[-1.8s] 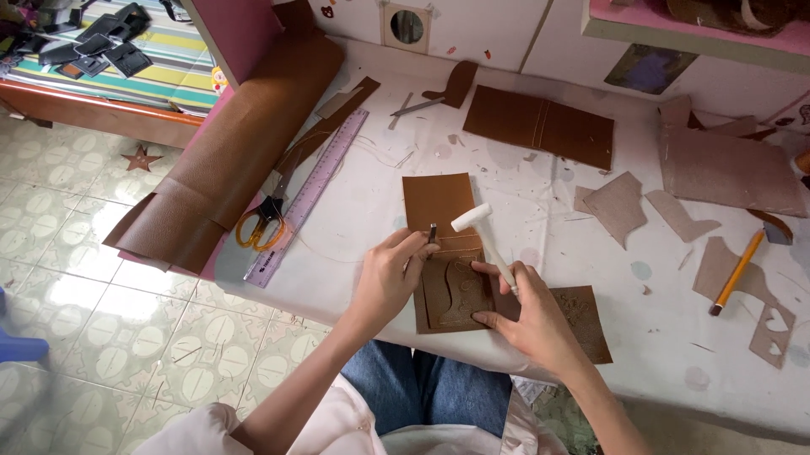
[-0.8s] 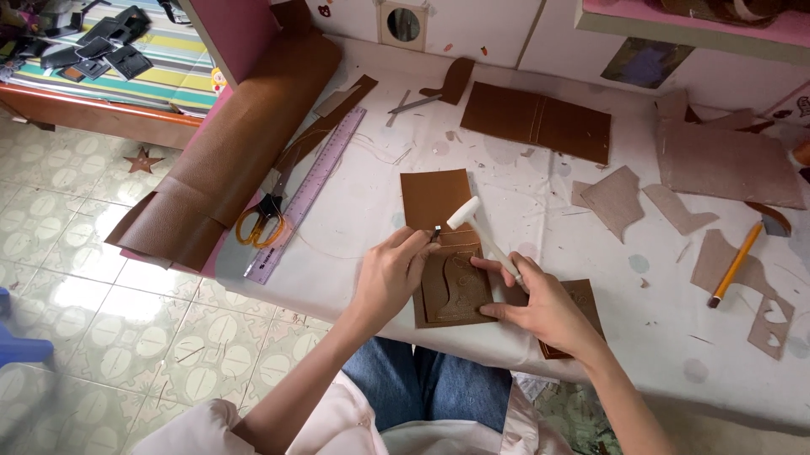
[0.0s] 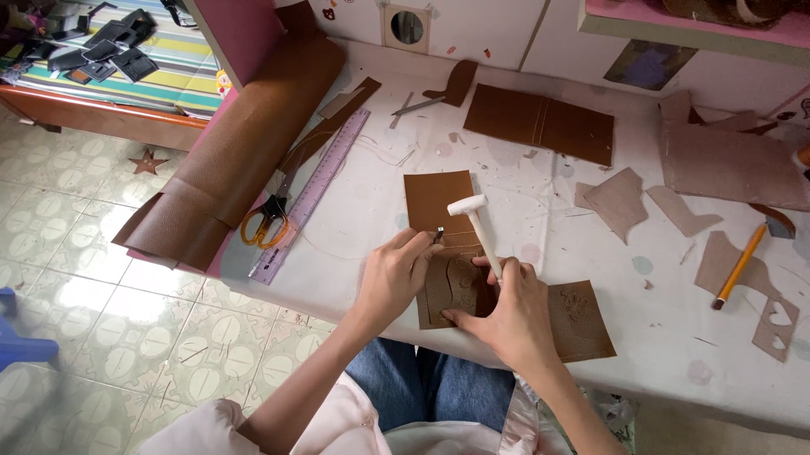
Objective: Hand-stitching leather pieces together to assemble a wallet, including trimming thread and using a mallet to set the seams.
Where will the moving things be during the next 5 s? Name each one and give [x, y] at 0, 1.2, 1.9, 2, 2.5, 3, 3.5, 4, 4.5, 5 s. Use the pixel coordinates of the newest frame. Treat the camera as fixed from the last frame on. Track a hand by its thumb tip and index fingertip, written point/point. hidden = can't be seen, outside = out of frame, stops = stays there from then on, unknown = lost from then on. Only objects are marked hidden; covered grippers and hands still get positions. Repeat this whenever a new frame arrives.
white mallet: [481, 231] [491, 212] [477, 235] [478, 235] [479, 240] [517, 187] [487, 227] [480, 285] [490, 233] [483, 253]
left hand: [434, 245]/[431, 249] [423, 243]/[424, 254] [424, 245]/[429, 248] [424, 244]/[429, 249] [428, 244]/[431, 248] [429, 244]/[427, 251] [422, 247]/[424, 255] [410, 249]/[420, 256] [417, 248]/[427, 249] [418, 247]/[425, 251]
right hand: [447, 319]/[491, 285] [535, 260]/[543, 269] [529, 276]/[540, 285] [525, 276]/[539, 286] [521, 278]/[544, 295] [560, 267]/[562, 279] [537, 279]/[548, 279] [527, 298]/[545, 289] [536, 290]/[552, 289] [531, 291]/[534, 287]

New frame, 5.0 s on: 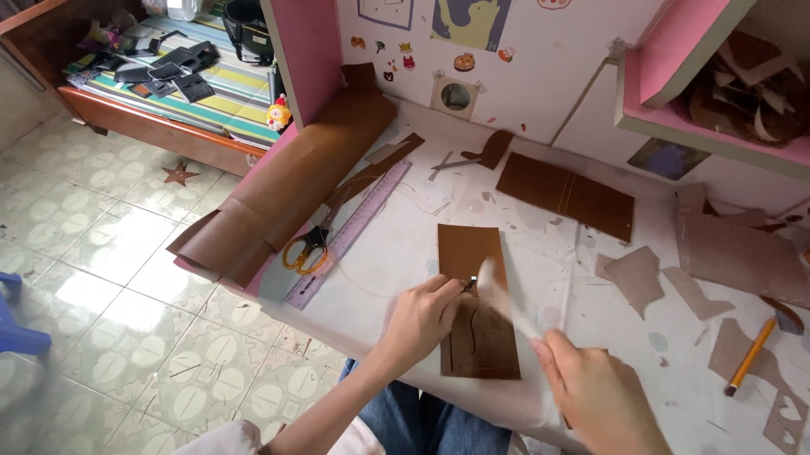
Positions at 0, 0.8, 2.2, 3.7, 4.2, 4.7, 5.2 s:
white mallet: [510, 310] [518, 288] [501, 264] [487, 267] [487, 268] [556, 255] [537, 261]
metal stitching punch: [470, 286] [464, 292] [467, 283] [454, 273] [466, 279] [471, 281] [468, 286]
right hand: [554, 352]/[556, 349] [563, 348]/[569, 360] [465, 323]/[494, 325] [456, 325]/[486, 325] [458, 326]/[487, 327] [581, 332]/[581, 362] [575, 346]/[570, 356]

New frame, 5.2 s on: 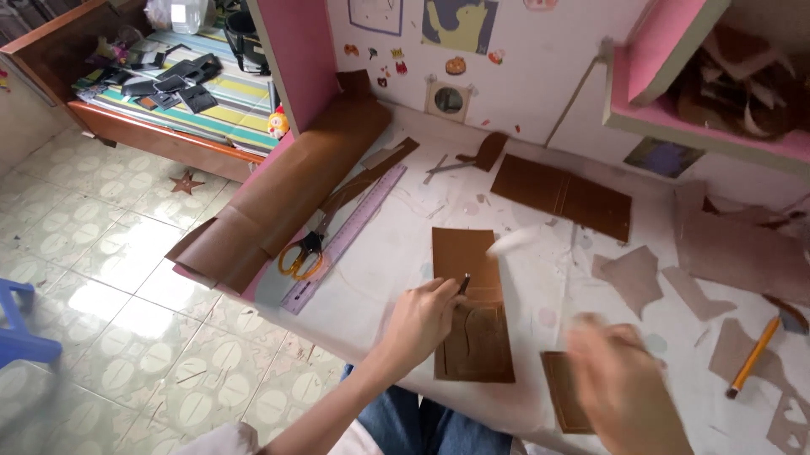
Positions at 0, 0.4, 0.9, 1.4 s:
white mallet: [532, 259] [516, 290] [509, 286] [501, 302]
right hand: [570, 345]/[566, 355] [557, 352]/[568, 359] [555, 351]/[567, 355] [562, 352]/[572, 374]

